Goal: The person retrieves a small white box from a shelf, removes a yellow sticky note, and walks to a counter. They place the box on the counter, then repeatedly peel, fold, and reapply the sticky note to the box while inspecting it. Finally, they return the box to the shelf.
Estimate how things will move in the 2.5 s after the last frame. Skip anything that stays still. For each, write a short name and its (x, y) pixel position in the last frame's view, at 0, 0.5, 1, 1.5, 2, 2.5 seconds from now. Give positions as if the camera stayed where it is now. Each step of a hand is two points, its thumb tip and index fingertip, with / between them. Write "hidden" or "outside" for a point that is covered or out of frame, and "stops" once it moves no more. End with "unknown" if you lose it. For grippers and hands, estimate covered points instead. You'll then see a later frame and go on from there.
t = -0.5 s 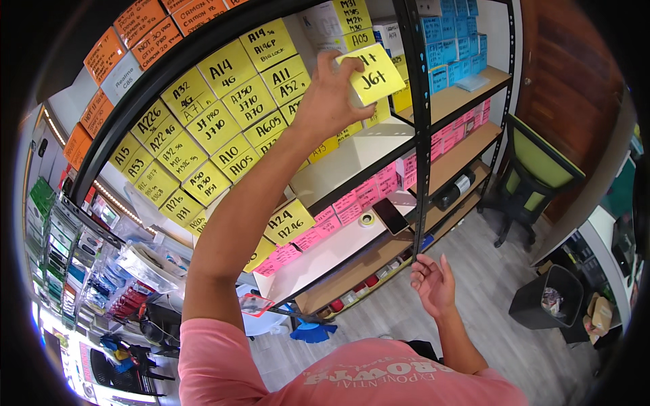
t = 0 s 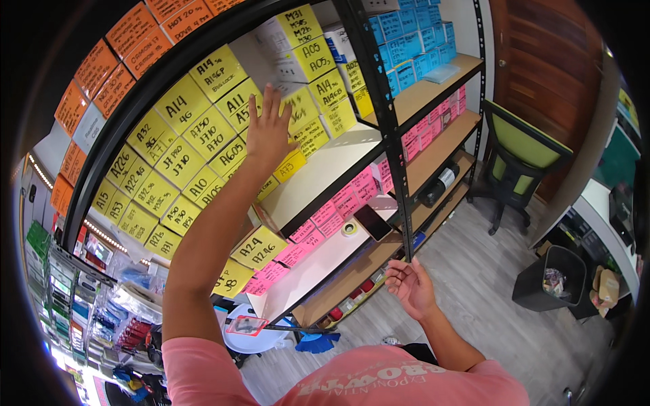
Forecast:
left hand: (294, 145)/(288, 104) (338, 190)/(336, 154) (189, 387)/(188, 369) outside outside outside
right hand: (418, 258)/(391, 265) (401, 268)/(380, 276) (276, 367)/(282, 368) outside outside outside

